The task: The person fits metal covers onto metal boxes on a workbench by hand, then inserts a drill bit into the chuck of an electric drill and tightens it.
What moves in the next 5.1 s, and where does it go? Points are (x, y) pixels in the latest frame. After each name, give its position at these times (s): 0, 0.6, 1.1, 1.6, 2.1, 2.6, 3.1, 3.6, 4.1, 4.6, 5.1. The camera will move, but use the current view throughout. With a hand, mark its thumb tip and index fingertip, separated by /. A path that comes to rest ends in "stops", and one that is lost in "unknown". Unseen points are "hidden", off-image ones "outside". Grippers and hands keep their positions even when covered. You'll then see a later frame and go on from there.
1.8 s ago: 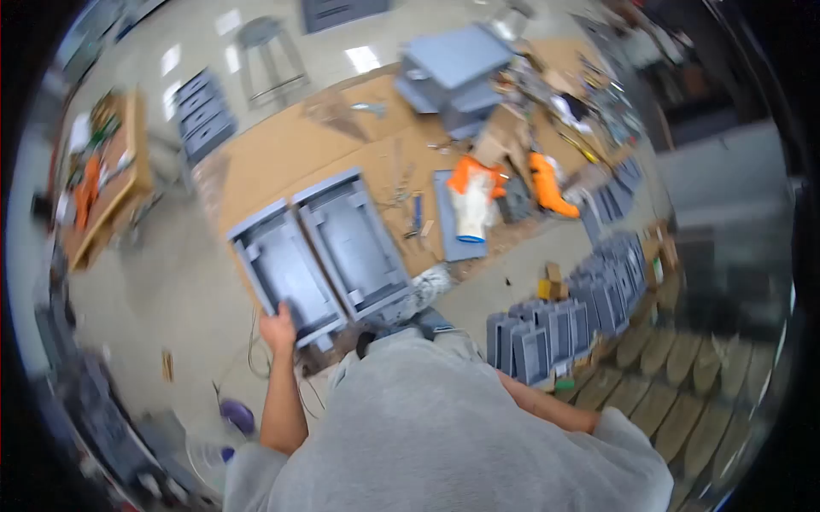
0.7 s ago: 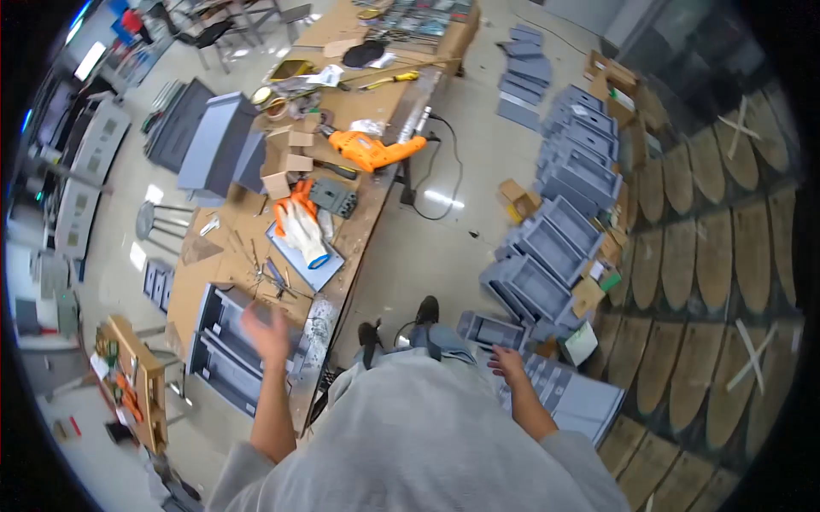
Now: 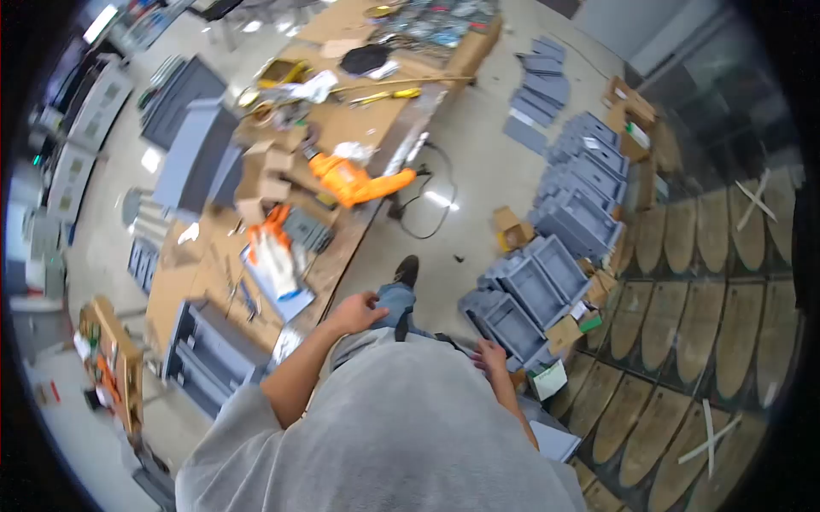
grey metal cover with tab: (525, 134) (525, 134) (525, 134) (525, 134) (525, 134) (517, 129) (519, 120) (524, 109) (536, 84) (555, 39) (538, 82)
grey metal cover with tab: (534, 106) (534, 106) (534, 106) (534, 106) (534, 106) (534, 106) (534, 106) (540, 102) (571, 86) (561, 34) (500, 35)
left hand: (386, 312)/(376, 300) (470, 163)/(458, 164) (507, 116)/(497, 121) (525, 71)/(520, 75) (526, 103)/(523, 106) (508, 123)/(505, 124) (506, 108)/(501, 113) (518, 104)/(513, 106) (535, 67)/(532, 68) (553, 32)/(545, 41) (545, 81)/(543, 97)
right hand: (478, 339)/(478, 343) (512, 293)/(511, 299) (580, 161)/(577, 168) (581, 125)/(585, 133) (564, 136)/(563, 140) (538, 133)/(537, 137) (543, 125)/(544, 131) (549, 100)/(546, 101) (582, 81)/(577, 81) (573, 23)/(567, 26) (507, 14)/(501, 17)

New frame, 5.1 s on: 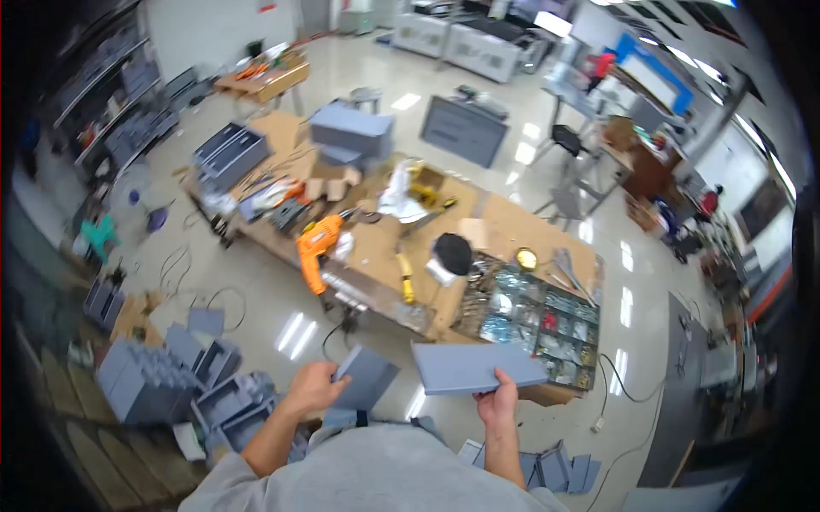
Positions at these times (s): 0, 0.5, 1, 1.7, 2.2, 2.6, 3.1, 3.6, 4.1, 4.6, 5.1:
grey metal cover with tab: (363, 380) (255, 345) (194, 335) (136, 210) (160, 151) (193, 133) (208, 123) (215, 108) (231, 101) (240, 102) (215, 137)
grey metal cover with tab: (477, 367) (428, 285) (293, 236) (244, 177) (253, 172) (245, 171) stops
left hand: (352, 380)/(339, 379) (240, 348)/(235, 356) (177, 335)/(175, 345) (117, 209)/(117, 219) (134, 146)/(135, 152) (176, 116)/(171, 124) (191, 107)/(195, 113) (189, 119)/(193, 109) (210, 94)/(214, 91) (225, 96)/(228, 95) (201, 129)/(206, 126)
right hand: (502, 367)/(500, 363) (448, 282)/(449, 272) (302, 226)/(307, 225) (251, 166)/(257, 171) (261, 162)/(265, 170) (219, 124)/(234, 113) (203, 120)/(216, 121) (211, 91)/(213, 97) (204, 95)/(212, 99) (229, 90)/(232, 94) (206, 139)/(207, 134)

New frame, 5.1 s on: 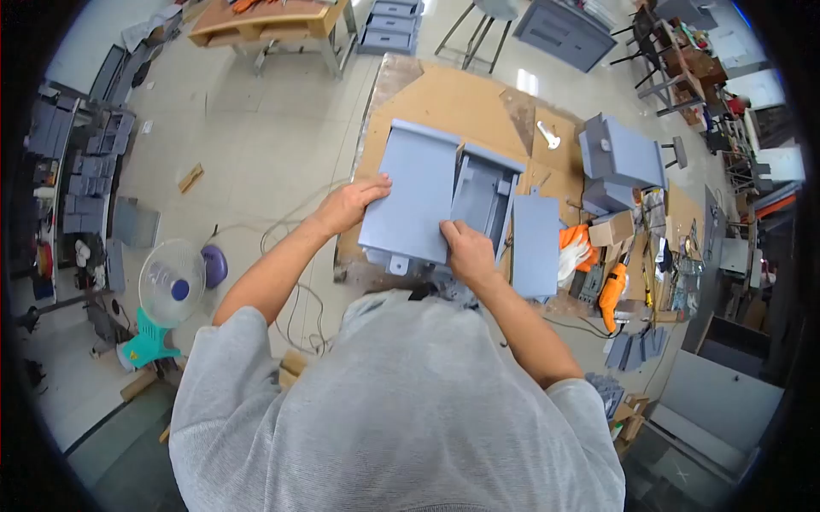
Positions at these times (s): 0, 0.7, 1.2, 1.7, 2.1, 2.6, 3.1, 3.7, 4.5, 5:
grey metal hinged box lid: (633, 151) (633, 151) (633, 151) (633, 151) (637, 155) (646, 149) (660, 150) (664, 150) stops
left hand: (373, 199)/(388, 188) (392, 237)/(392, 220) (398, 233)/(395, 217) (402, 227)/(396, 216) (402, 226)/(395, 215) (400, 227)/(394, 214) (410, 224)/(401, 213) (411, 223)/(400, 213) (419, 205)/(390, 185) (426, 196)/(400, 176)
right hand: (454, 242)/(449, 229) (482, 263)/(491, 249) (537, 277)/(554, 274) (578, 243)/(581, 242) (620, 162)/(625, 150) (642, 150)/(641, 135) (676, 152)/(677, 137) (681, 153)/(681, 138) (690, 149)/(690, 138) (688, 145)/(688, 135)

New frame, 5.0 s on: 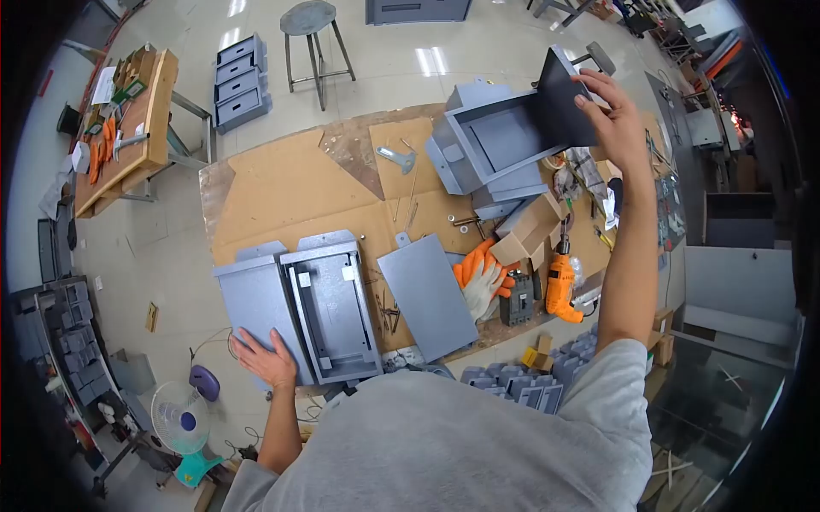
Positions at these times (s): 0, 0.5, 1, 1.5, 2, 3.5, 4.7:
grey metal cover with tab: (427, 297) (427, 297) (427, 297) (427, 297) (427, 297) (413, 295) (321, 364)
grey metal hinged box lid: (564, 100) (556, 96) (570, 91) (530, 113) (510, 130) stops
left hand: (271, 333)/(239, 329) (272, 334)/(236, 332) (429, 255)/(406, 213) (488, 210)/(469, 173) (344, 352)/(341, 332) (319, 409)/(308, 393) (290, 358)/(295, 348)
right hand: (581, 98)/(576, 77) (577, 87)/(576, 72) (606, 88)/(607, 74) (497, 137)/(493, 121) (426, 293)/(436, 267) (447, 292)/(460, 291) (436, 326)/(415, 307)

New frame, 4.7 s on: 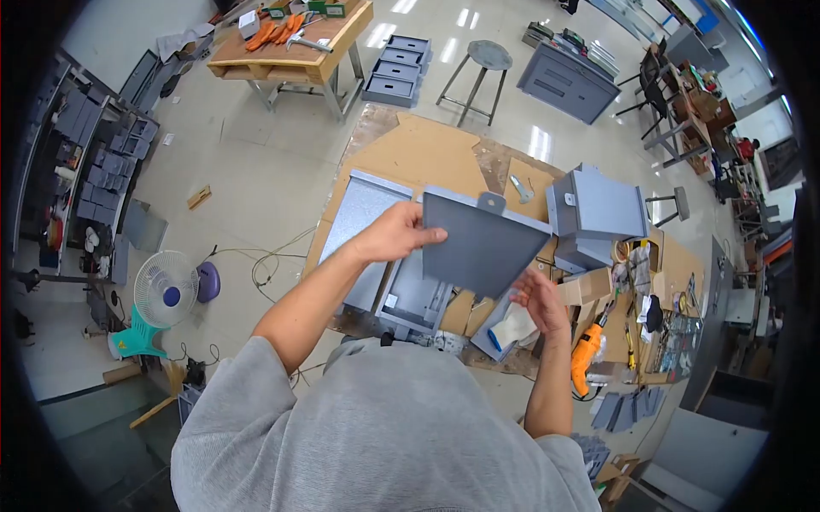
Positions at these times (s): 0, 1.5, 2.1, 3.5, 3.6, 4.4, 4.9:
grey metal cover with tab: (478, 246) (436, 262) (423, 269) stops
left hand: (446, 236)/(450, 234) (393, 262)/(418, 256) (375, 297)/(392, 279) (395, 276)/(397, 264) (392, 279)/(395, 264) (397, 278)/(399, 271) (381, 305)/(372, 295)
right hand: (536, 285)/(520, 271) (474, 293)/(467, 274) (424, 322)/(441, 320) (439, 321)/(450, 298) (437, 322)/(452, 298) (449, 318)/(454, 298) (434, 340)/(450, 328)

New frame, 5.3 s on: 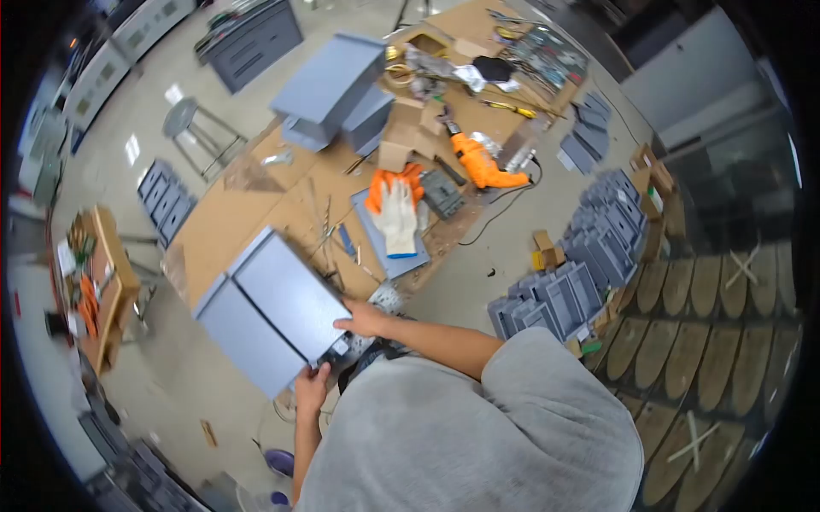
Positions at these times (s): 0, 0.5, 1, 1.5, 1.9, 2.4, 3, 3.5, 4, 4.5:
grey metal cover with tab: (291, 296) (304, 301) (316, 311) (314, 310) (296, 306) (282, 306) (264, 354) (255, 347) (134, 351) (127, 421)
grey metal box: (296, 301) (311, 301) (313, 313) (305, 318) (286, 345) (292, 344) (249, 368) (242, 360) (143, 383) (126, 443)
left hand: (325, 365)/(315, 368) (335, 365)/(337, 370) (338, 358)/(341, 369) (335, 357)/(339, 363) (320, 364)/(330, 360) (322, 456)/(331, 447) (372, 511)/(383, 509) (321, 509)/(333, 509) (221, 470)/(231, 471) (131, 440)/(141, 426)
right hand: (336, 324)/(344, 300) (356, 330)/(366, 321) (370, 320)/(379, 332) (369, 331)/(378, 319) (363, 308)/(355, 308) (335, 309)/(335, 303) (272, 356)/(272, 341) (255, 348)/(258, 331) (168, 402)/(175, 378) (131, 425)/(139, 413)

